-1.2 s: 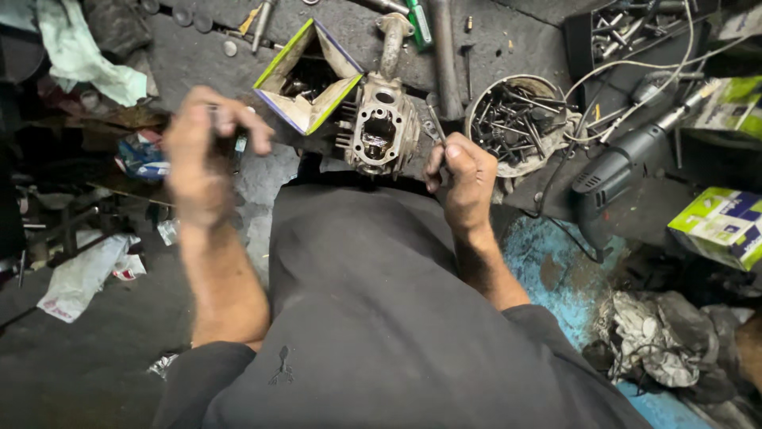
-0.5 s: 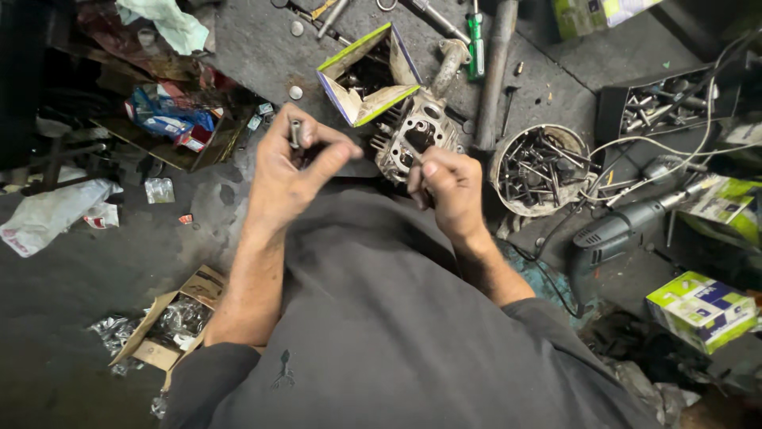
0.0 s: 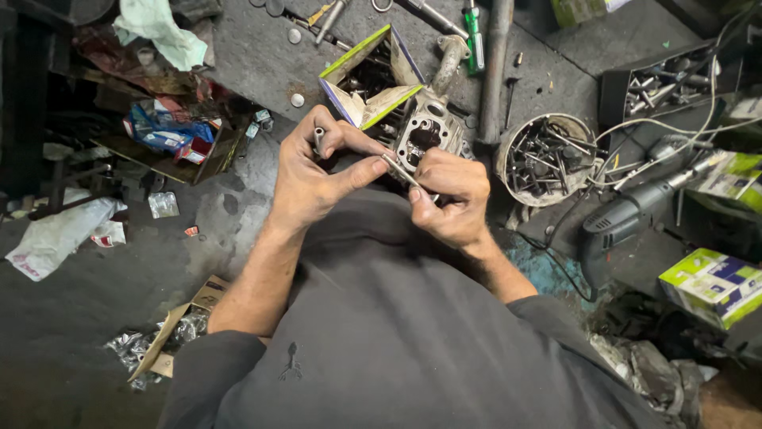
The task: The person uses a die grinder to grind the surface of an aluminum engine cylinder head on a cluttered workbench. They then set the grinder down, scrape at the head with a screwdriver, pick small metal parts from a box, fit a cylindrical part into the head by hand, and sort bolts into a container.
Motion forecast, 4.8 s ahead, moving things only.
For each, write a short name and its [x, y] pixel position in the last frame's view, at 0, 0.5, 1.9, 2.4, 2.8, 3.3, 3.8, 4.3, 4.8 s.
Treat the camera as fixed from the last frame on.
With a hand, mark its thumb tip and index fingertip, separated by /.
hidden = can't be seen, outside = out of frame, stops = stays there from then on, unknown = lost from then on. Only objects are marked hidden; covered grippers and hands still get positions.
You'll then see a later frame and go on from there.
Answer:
open green and white cardboard parts box: [371, 77] [371, 77] [371, 78] [351, 4] [351, 23] stops
small cylindrical metal valve guide: [319, 141] [317, 135] [322, 100] [307, 35] [333, 118] [354, 145] [303, 197] [169, 253] [147, 292]
thin steel engine valve: [405, 175] [403, 167] [450, 96] [498, 96] [442, 127] [382, 160] [334, 199] [197, 244] [178, 273]
left hand: [382, 160]/[329, 151] [379, 156]/[327, 147] [368, 127]/[332, 75] [369, 56]/[302, 11] [336, 119]/[346, 123] [348, 152]/[362, 139] [306, 204]/[313, 192] [175, 265]/[185, 254] [159, 281]/[153, 287]
right hand: [415, 191]/[421, 190] [415, 178]/[422, 198] [442, 115]/[434, 109] [488, 116]/[486, 90] [408, 168]/[395, 165] [424, 181]/[408, 186] [370, 210]/[363, 204] [223, 241]/[232, 235] [189, 264]/[157, 259]

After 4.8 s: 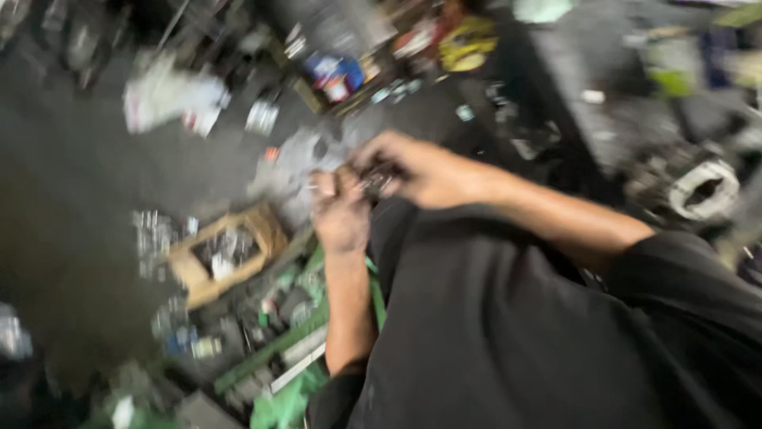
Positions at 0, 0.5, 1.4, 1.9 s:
small cylindrical metal valve guide: [324, 188] [415, 108] [444, 162] [439, 152]
left hand: [342, 184]/[329, 186] [405, 94]/[421, 100] [440, 156]/[446, 166] [439, 140]/[444, 161]
right hand: [384, 184]/[366, 164] [614, 87]/[622, 62] [730, 164]/[743, 160] [712, 34]/[706, 39]

